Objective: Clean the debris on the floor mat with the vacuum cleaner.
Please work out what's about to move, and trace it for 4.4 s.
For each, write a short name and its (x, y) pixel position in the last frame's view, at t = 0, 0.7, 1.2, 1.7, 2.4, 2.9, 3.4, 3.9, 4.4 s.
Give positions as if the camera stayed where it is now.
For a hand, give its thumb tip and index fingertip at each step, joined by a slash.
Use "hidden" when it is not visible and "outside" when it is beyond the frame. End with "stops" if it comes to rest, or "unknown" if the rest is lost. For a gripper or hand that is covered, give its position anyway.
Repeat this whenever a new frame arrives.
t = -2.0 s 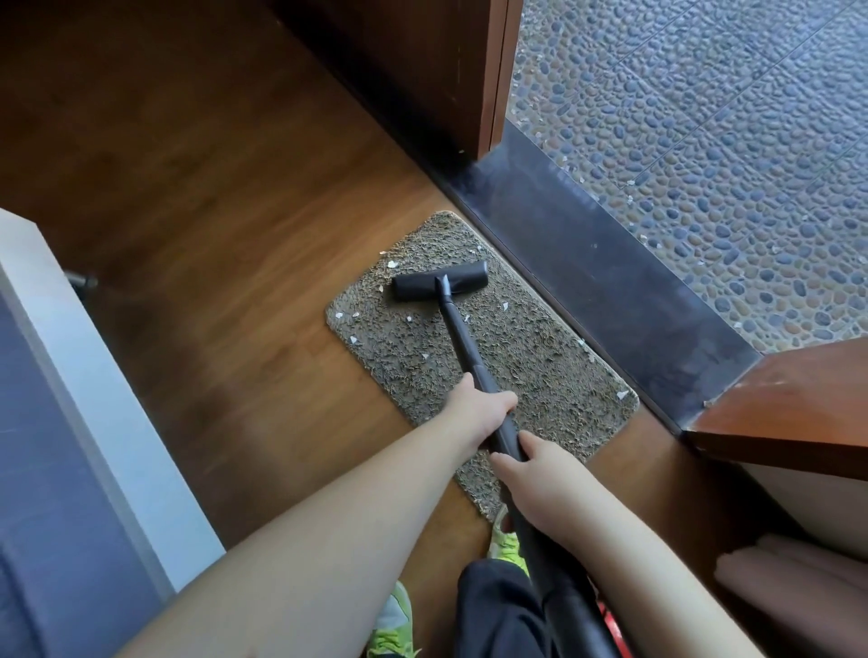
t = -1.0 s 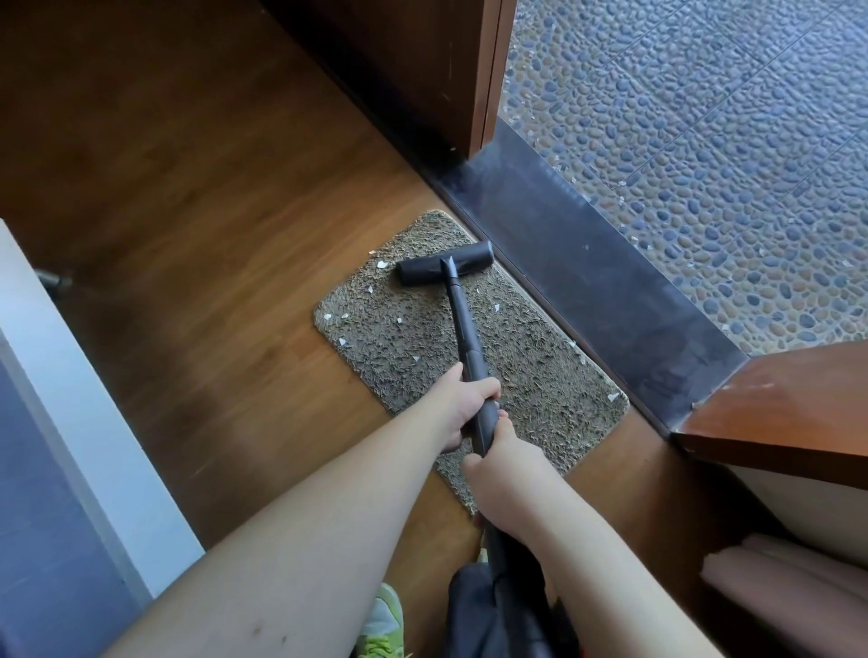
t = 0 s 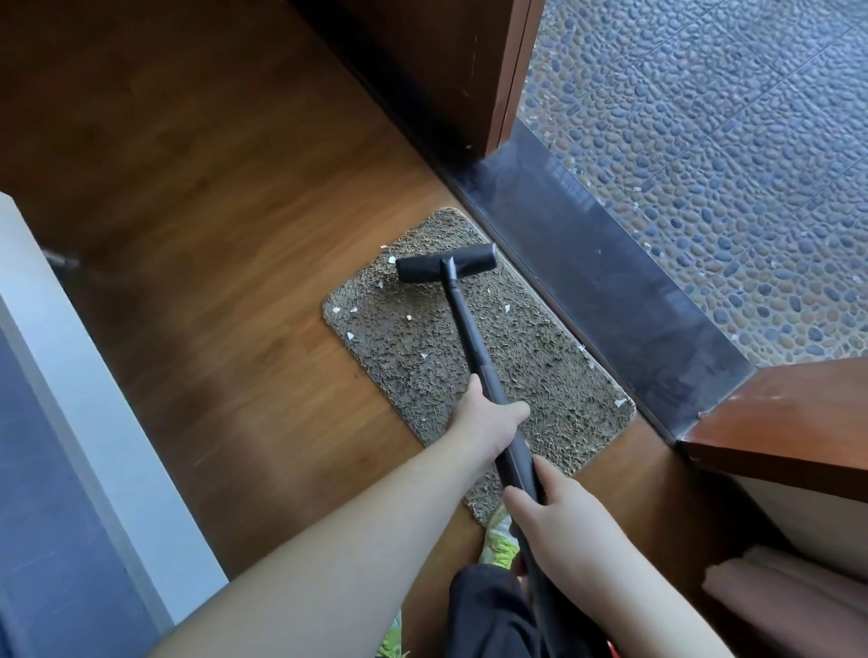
black vacuum wand with floor nozzle: (505, 427) (528, 404) (521, 410) (487, 376) (549, 436) (511, 382) (522, 377) (525, 401) (526, 428)
left hand: (534, 408)/(490, 376) (550, 383)/(502, 356) (544, 390)/(492, 352) (502, 372)/(492, 358) (575, 416)/(508, 376) (530, 366)/(479, 331) (541, 366)/(504, 342) (547, 388)/(504, 352) (546, 407)/(494, 370)
right hand: (508, 488)/(506, 482) (533, 448)/(532, 452) (521, 461)/(520, 465) (479, 413)/(498, 400) (561, 495)/(560, 491) (516, 429)/(515, 434) (527, 422)/(527, 425) (531, 458)/(535, 460) (536, 494)/(534, 481)

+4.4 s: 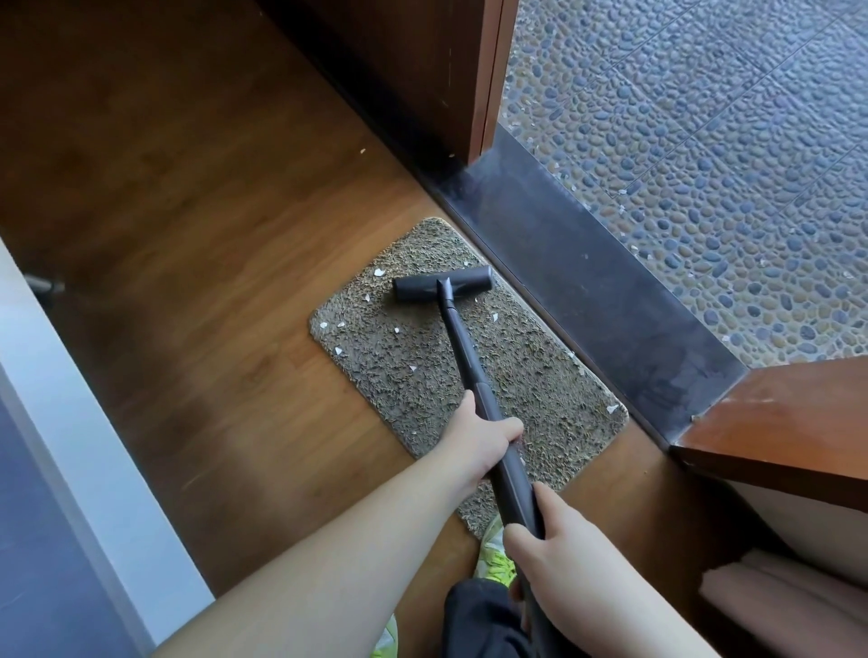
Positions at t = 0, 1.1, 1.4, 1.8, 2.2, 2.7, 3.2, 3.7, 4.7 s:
black vacuum wand with floor nozzle: (503, 452) (502, 449) (498, 490) (469, 452) (412, 410) (428, 450) (409, 489) (393, 537) (366, 503)
left hand: (525, 428)/(475, 387) (519, 434)/(488, 395) (518, 470)/(492, 432) (484, 433)/(463, 394) (426, 394)/(416, 380) (450, 430)/(424, 399) (436, 470)/(411, 422) (416, 518)/(406, 478) (382, 481)/(374, 461)
right hand: (508, 526)/(507, 512) (501, 513)/(508, 504) (489, 568)/(501, 542) (464, 536)/(477, 519) (399, 464)/(410, 453) (423, 518)/(429, 508) (395, 567)/(401, 565) (365, 647)/(385, 607) (349, 584)/(373, 530)

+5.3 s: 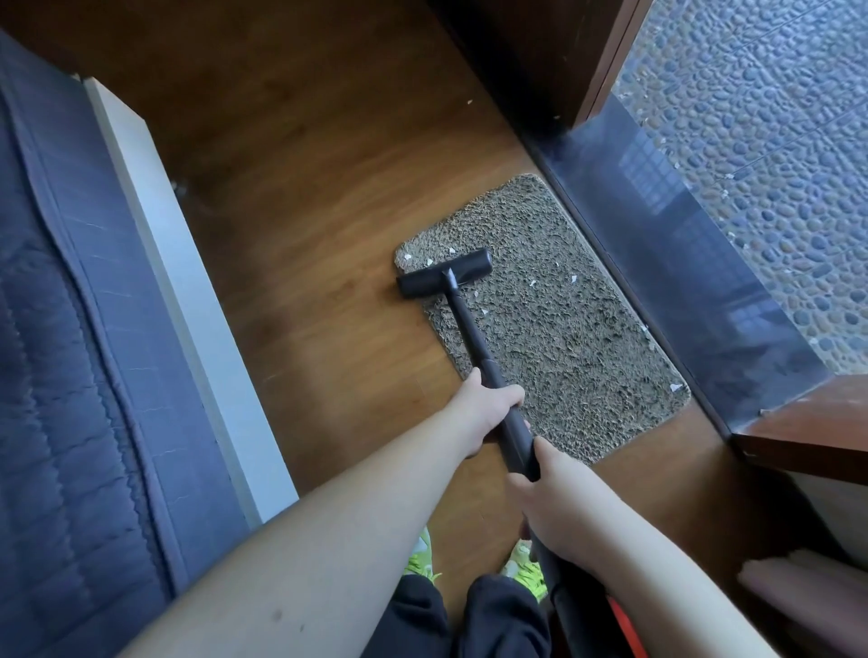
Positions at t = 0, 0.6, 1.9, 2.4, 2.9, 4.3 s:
black vacuum wand with floor nozzle: (507, 412) (538, 458) (575, 572) (534, 505) (466, 378) (512, 426)
left hand: (525, 402)/(503, 381) (565, 443)/(518, 398) unknown
right hand: (513, 474)/(518, 465) (544, 528)/(549, 515) outside/(574, 624) (526, 600)/(543, 545) (454, 432)/(475, 409) (516, 499)/(521, 481)

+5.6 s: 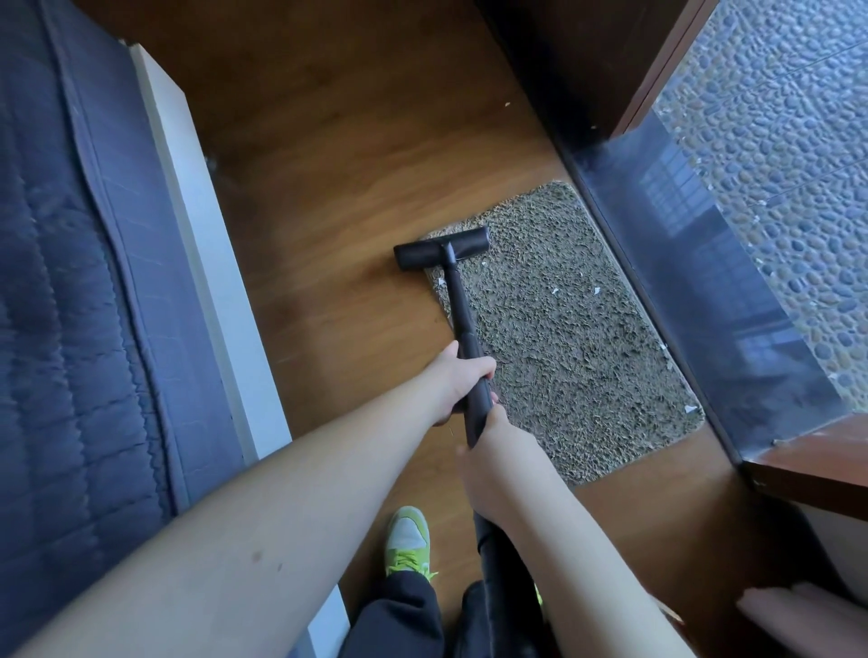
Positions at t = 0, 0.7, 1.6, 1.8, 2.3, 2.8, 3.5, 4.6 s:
black vacuum wand with floor nozzle: (476, 385) (497, 439) (533, 428) (550, 445) (541, 471) (494, 410) (524, 432) (491, 406)
left hand: (488, 378)/(481, 358) (514, 428)/(490, 398) (557, 418)/(532, 394) (574, 431)/(542, 405) (565, 451)/(515, 403) (502, 398)/(488, 375) (536, 419)/(497, 389) (508, 393)/(479, 372)
right hand: (456, 440)/(482, 411) (494, 506)/(510, 451) (525, 487)/(537, 467) (544, 510)/(555, 498) (545, 551)/(547, 527) (490, 463)/(484, 453) (530, 503)/(525, 495) (494, 472)/(492, 466)

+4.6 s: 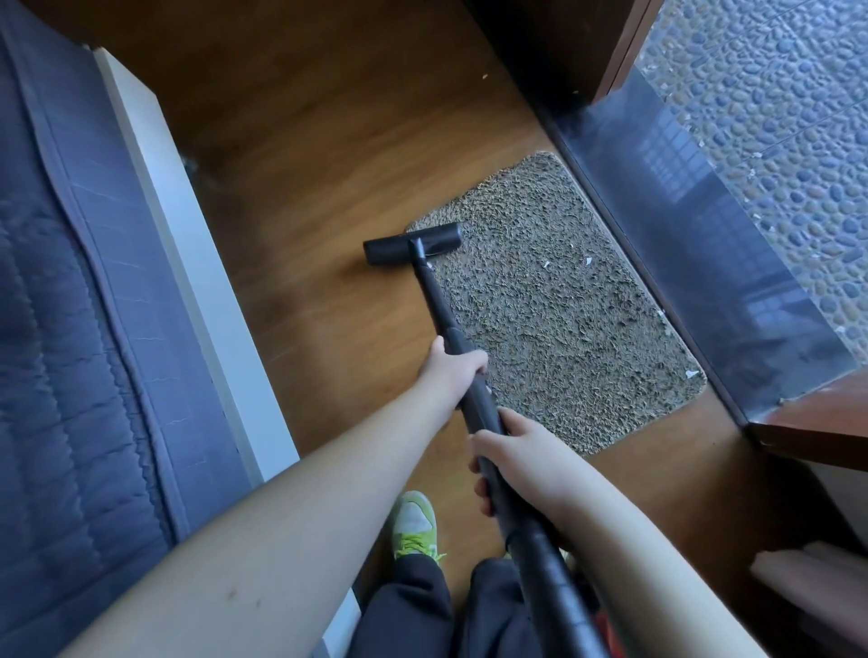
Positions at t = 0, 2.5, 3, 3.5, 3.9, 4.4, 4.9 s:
black vacuum wand with floor nozzle: (471, 381) (359, 437) (360, 436) (361, 435) (428, 427) (577, 397) (596, 429)
right hand: (470, 445)/(468, 440) (308, 492)/(306, 489) unknown

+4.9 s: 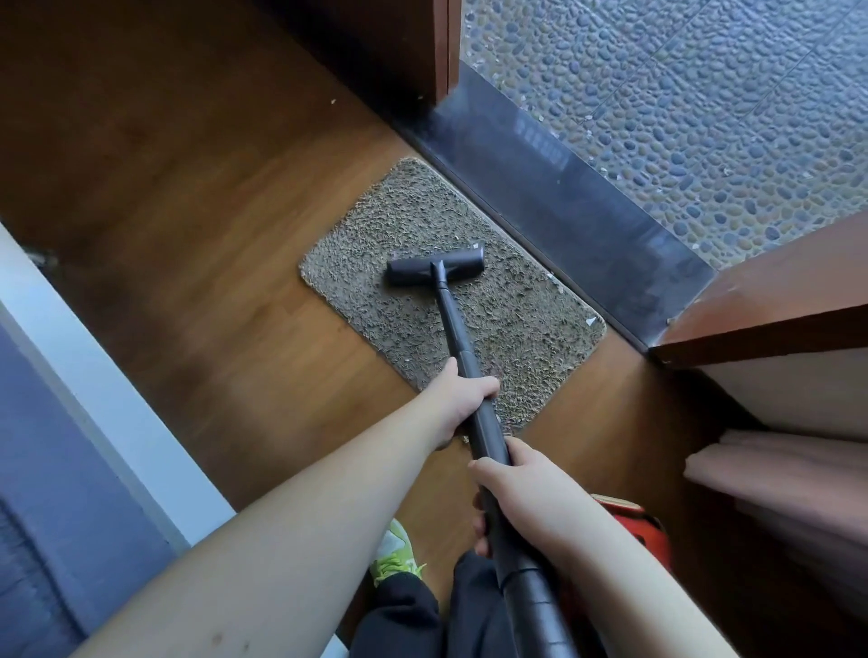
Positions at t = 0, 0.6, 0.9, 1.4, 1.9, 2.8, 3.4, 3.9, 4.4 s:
black vacuum wand with floor nozzle: (479, 403) (502, 392) (492, 339) (496, 337) (499, 366) (488, 370) (494, 359) (511, 403) (487, 434)
left hand: (505, 392)/(473, 368) (523, 380)/(485, 345) (509, 333)/(494, 321) (512, 331)/(493, 319) (514, 356)/(495, 342) (502, 363)/(489, 348) (507, 350)/(491, 336) (530, 390)/(491, 360) (503, 420)/(489, 401)
right hand: (472, 467)/(472, 464) (497, 452)/(497, 453) (480, 377)/(485, 378) (482, 372)/(487, 376) (488, 408)/(490, 413) (480, 424)/(482, 421) (486, 406)/(490, 407) (510, 460)/(511, 462) (473, 500)/(487, 485)

